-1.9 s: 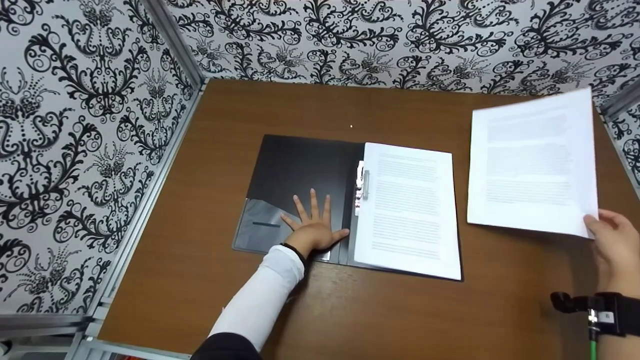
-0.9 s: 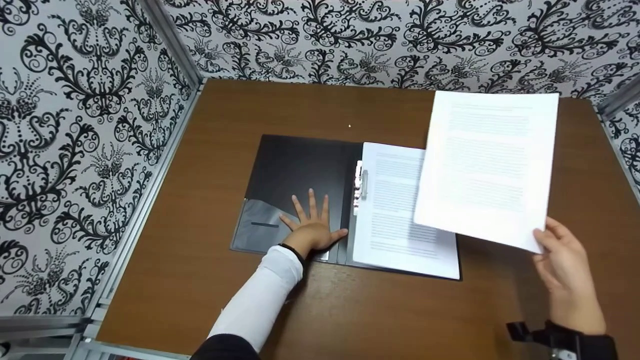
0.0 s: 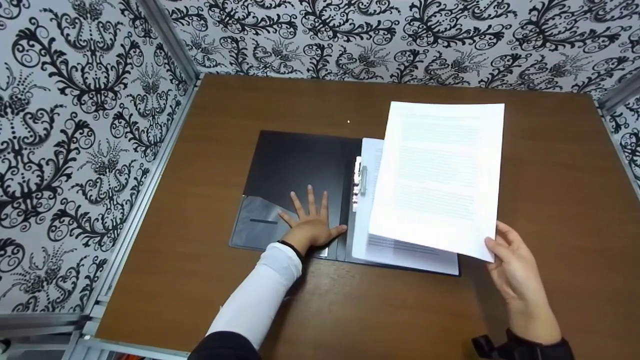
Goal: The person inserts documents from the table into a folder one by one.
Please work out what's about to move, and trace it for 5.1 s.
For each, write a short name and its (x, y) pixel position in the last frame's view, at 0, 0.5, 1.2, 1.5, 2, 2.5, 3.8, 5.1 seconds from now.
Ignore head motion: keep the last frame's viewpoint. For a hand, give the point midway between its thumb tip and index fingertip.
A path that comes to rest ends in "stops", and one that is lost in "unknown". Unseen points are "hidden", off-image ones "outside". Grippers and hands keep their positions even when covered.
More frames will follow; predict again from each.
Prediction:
printed white paper sheet: (439, 176) (430, 186) (409, 200) (408, 200) (406, 202) stops
right hand: (489, 231) (477, 238) (459, 241) (456, 242) (455, 243) (456, 242) (429, 198) (405, 216)

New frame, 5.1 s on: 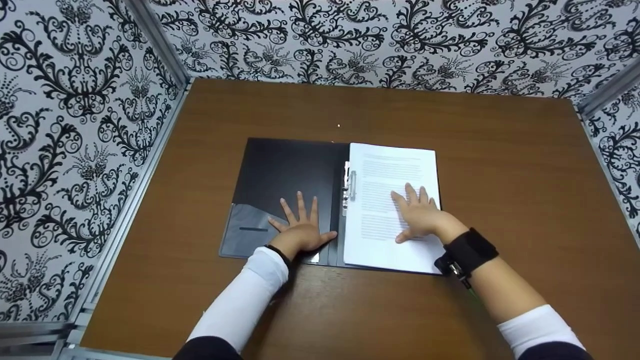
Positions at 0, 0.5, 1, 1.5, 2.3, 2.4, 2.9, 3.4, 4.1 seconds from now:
left hand: (329, 217) (326, 210) (331, 166) (342, 161) (356, 166) (357, 168) (351, 174) (350, 183) (352, 195)

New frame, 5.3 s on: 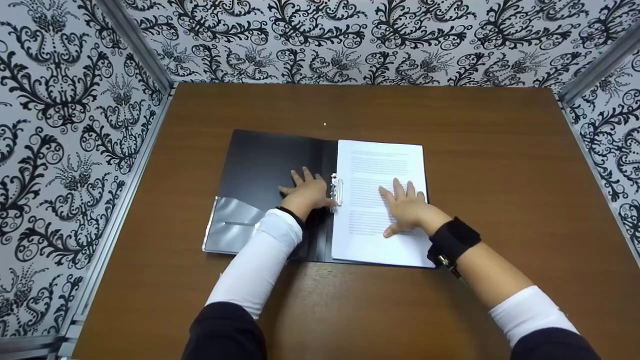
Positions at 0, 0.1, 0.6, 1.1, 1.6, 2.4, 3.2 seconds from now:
left hand: (330, 192) (328, 193) (326, 195) (325, 196) (326, 196) (322, 197) (227, 192)

